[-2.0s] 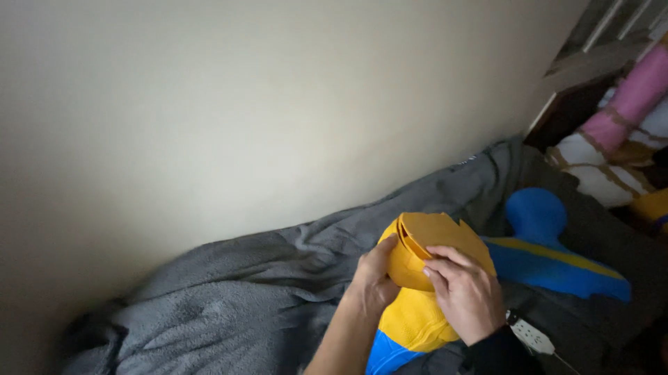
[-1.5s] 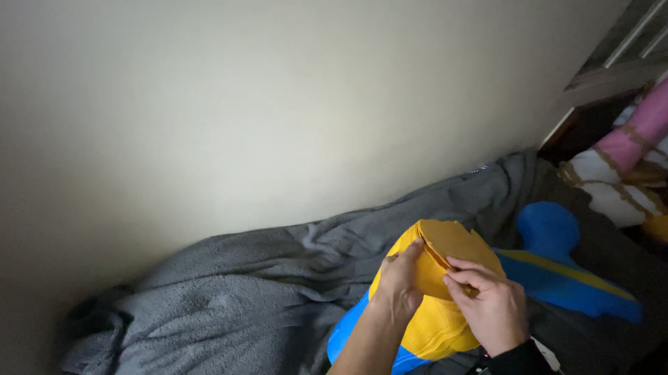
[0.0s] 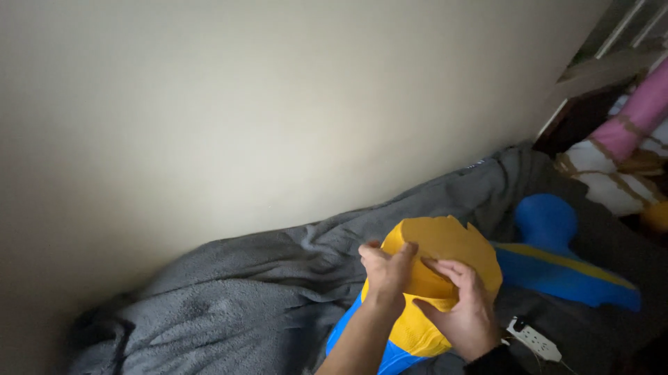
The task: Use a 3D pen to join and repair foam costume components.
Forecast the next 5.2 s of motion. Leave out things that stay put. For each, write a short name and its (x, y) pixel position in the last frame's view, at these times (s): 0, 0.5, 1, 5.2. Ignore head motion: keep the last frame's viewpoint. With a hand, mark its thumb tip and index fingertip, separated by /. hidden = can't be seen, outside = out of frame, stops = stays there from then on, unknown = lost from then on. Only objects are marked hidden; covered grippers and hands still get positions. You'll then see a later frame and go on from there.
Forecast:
yellow and blue costume piece: (420, 292) (426, 292) (422, 290) (435, 281)
left hand: (413, 244)/(379, 241) (403, 297)/(421, 259) (392, 291)/(420, 263) (385, 280)/(401, 246)

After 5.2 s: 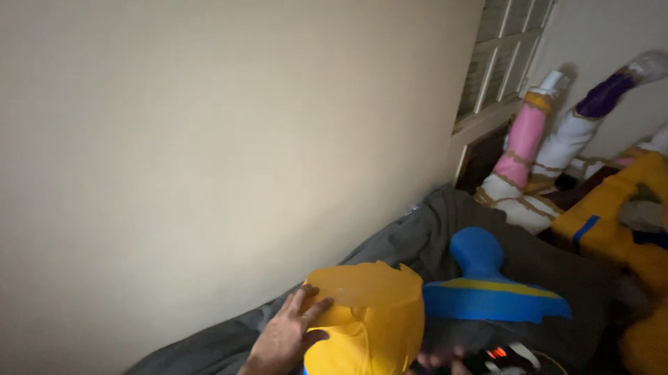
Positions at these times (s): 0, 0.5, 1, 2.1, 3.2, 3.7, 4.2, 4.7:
yellow and blue costume piece: (365, 323) (349, 324) (349, 321) (352, 322) (361, 320) (362, 322) (367, 319) (393, 342)
black and white 3D pen: hidden (403, 303) (399, 304) (399, 311) (440, 322) (395, 317) (405, 317) outside
left hand: (322, 335)/(330, 298) (331, 328)/(330, 303) (337, 321)/(335, 314) (338, 323)/(338, 316) (340, 317)/(341, 312) (350, 321)/(349, 316) (359, 332)/(358, 315) (347, 345)/(356, 302)

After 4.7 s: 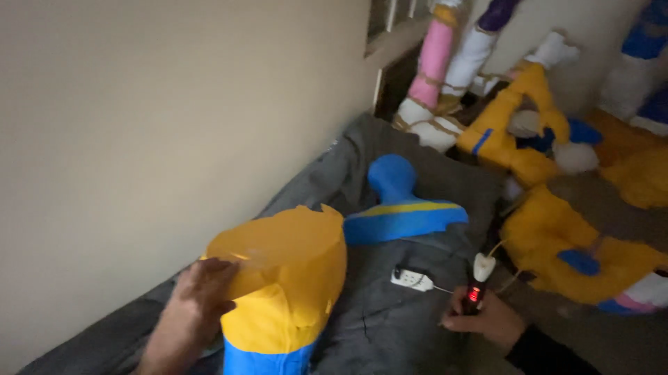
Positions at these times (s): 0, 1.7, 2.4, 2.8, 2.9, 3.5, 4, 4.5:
yellow and blue costume piece: (280, 292) hidden hidden (292, 277) (288, 279) (277, 278) (262, 277) (259, 278)
black and white 3D pen: (475, 292) (592, 333) (481, 295) (395, 266) (391, 265) (364, 256) (342, 269) (347, 273)
right hand: (448, 321)/(462, 312) (562, 329)/(562, 329) unknown

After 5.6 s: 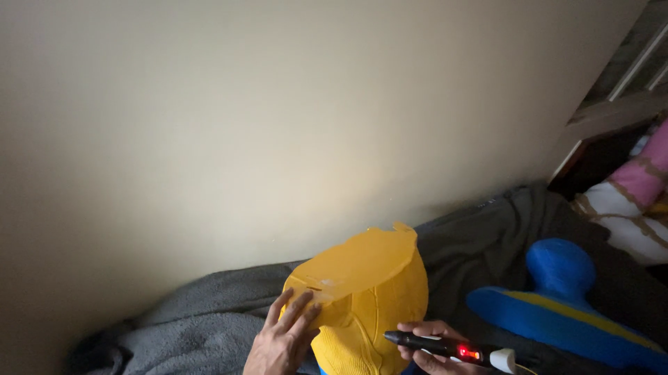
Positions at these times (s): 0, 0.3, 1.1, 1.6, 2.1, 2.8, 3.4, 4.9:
black and white 3D pen: (453, 349) (451, 350) (445, 347) (446, 336) (446, 329) (436, 338) stops
left hand: (316, 332)/(316, 305) (315, 330)/(317, 303) (313, 334)/(315, 307) (318, 336)/(319, 308) (323, 339)/(325, 312) (326, 344)/(329, 316) stops
right hand: (417, 354)/(418, 334) (422, 359)/(415, 336) (422, 356)/(413, 334) (411, 341)/(416, 325) (410, 331)/(415, 318) (402, 344)/(405, 326) (417, 335)/(410, 327) (416, 342)/(411, 328)

